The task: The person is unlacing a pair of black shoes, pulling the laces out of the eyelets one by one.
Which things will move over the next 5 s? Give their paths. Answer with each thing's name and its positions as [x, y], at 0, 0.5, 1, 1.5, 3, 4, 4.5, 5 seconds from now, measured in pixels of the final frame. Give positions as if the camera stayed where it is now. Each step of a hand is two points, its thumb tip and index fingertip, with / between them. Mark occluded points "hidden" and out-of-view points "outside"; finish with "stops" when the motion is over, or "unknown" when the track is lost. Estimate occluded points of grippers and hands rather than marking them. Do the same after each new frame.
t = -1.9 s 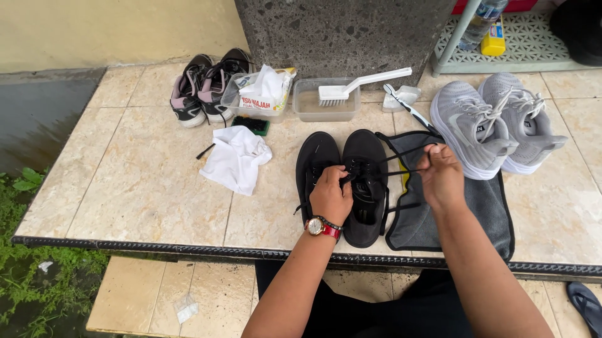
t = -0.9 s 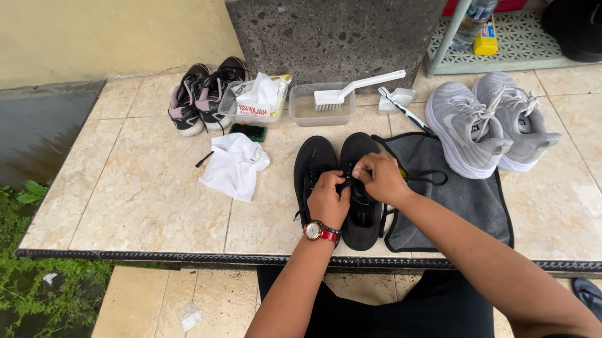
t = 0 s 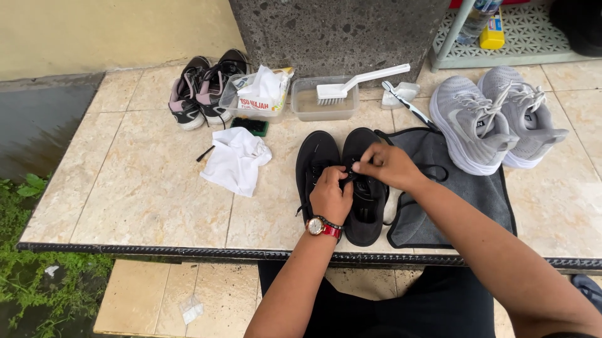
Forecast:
black shoelace: [363, 178] [365, 177] [368, 172] [364, 177] [363, 173] [367, 164] [371, 160] [378, 152]
right hand: [360, 167]/[363, 161] [360, 166]/[356, 143] [366, 151]/[363, 136] [353, 162]/[355, 159] [365, 175]/[365, 165] [372, 155]/[368, 156] [380, 147]/[376, 147] [398, 126]/[394, 127]

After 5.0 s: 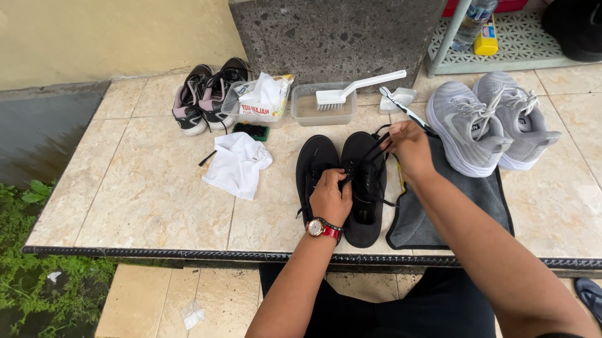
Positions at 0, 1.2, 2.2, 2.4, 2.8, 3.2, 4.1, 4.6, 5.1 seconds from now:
black shoelace: [374, 154] [386, 148] [379, 153] [375, 162] [374, 162] [378, 163] [392, 155] [377, 156] [394, 146]
right hand: [393, 129]/[390, 129] [394, 133]/[405, 123] [389, 146]/[390, 144] [365, 178]/[371, 169] [368, 174]/[376, 165] [378, 171]/[382, 161] [411, 138]/[413, 140] [372, 166]/[373, 166] [437, 119]/[435, 125]

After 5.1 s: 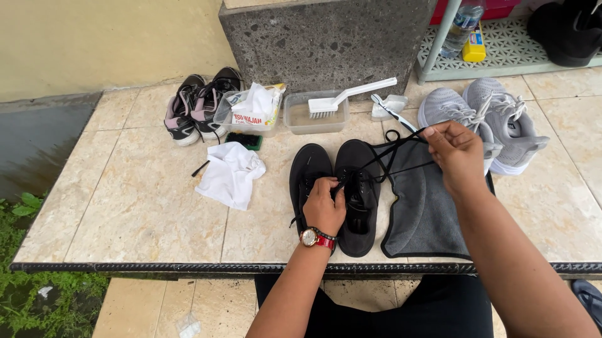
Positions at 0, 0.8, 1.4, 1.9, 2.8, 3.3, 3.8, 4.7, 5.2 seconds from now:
black shoelace: [386, 155] [388, 167] [373, 178] [367, 182] [364, 184] [369, 179] [364, 171] [366, 176] [378, 160]
right hand: [427, 128]/[426, 133] [434, 115]/[415, 142] [371, 180]/[371, 169] [368, 172]/[366, 170] [362, 176]/[362, 173] [379, 162]/[373, 146] [372, 155]/[371, 150] [369, 175]/[376, 155] [394, 139]/[398, 139]

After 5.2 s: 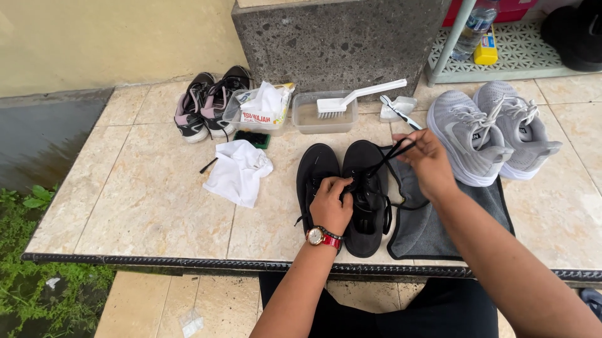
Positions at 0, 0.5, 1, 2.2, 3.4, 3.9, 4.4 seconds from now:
black shoelace: [386, 161] [386, 160] [369, 180] [373, 180] [363, 180] [361, 177] [356, 179]
left hand: [346, 192]/[351, 182] [345, 195]/[348, 185] [357, 190]/[352, 189] [356, 170]/[352, 176] [347, 168]/[353, 156] [353, 170]/[353, 149] [340, 177]/[336, 175]
right hand: [403, 141]/[407, 141] [408, 145]/[410, 134] [374, 190]/[380, 173] [376, 195]/[385, 182] [373, 200]/[383, 177] stops

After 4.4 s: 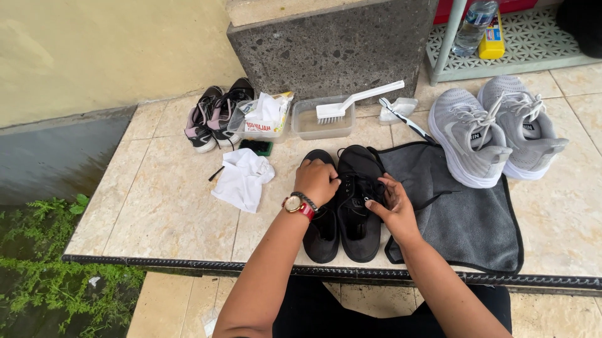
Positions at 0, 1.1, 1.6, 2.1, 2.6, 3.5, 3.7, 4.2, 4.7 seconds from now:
left hand: [338, 181]/[334, 179] [331, 184]/[319, 167] [348, 186]/[349, 179] [308, 177]/[313, 182] [332, 176]/[333, 179] [327, 174]/[327, 180] [307, 174]/[308, 175] [326, 173]/[325, 176] [323, 165]/[326, 166]
right hand: [366, 202]/[378, 181] [461, 173]/[435, 162] [457, 172]/[432, 162] [466, 174]/[438, 161] [464, 174]/[435, 161] stops

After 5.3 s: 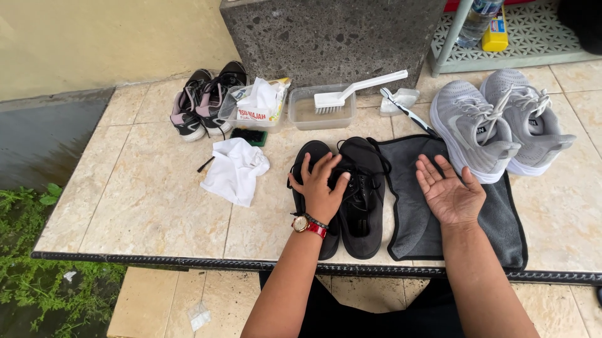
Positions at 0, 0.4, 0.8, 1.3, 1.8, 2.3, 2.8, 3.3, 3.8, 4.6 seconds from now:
black shoelace: [357, 175] [356, 174] [356, 173] [359, 176] [355, 173] [356, 172] [358, 174] [359, 175] [364, 171] [370, 166]
left hand: [336, 154]/[335, 155] [345, 163]/[344, 171] [325, 169]/[307, 151] [347, 183]/[345, 175] [345, 192]/[341, 186] [343, 189]/[330, 149] [346, 190]/[341, 158] [346, 188]/[343, 162] stops
right hand: [469, 169]/[439, 157] [469, 170]/[440, 157] [469, 170]/[440, 158] [401, 179]/[401, 167] [356, 168]/[356, 167] [361, 174]/[363, 163] [362, 170]/[362, 167] [363, 175]/[363, 167] [367, 169]/[368, 161] [379, 144]/[381, 141]

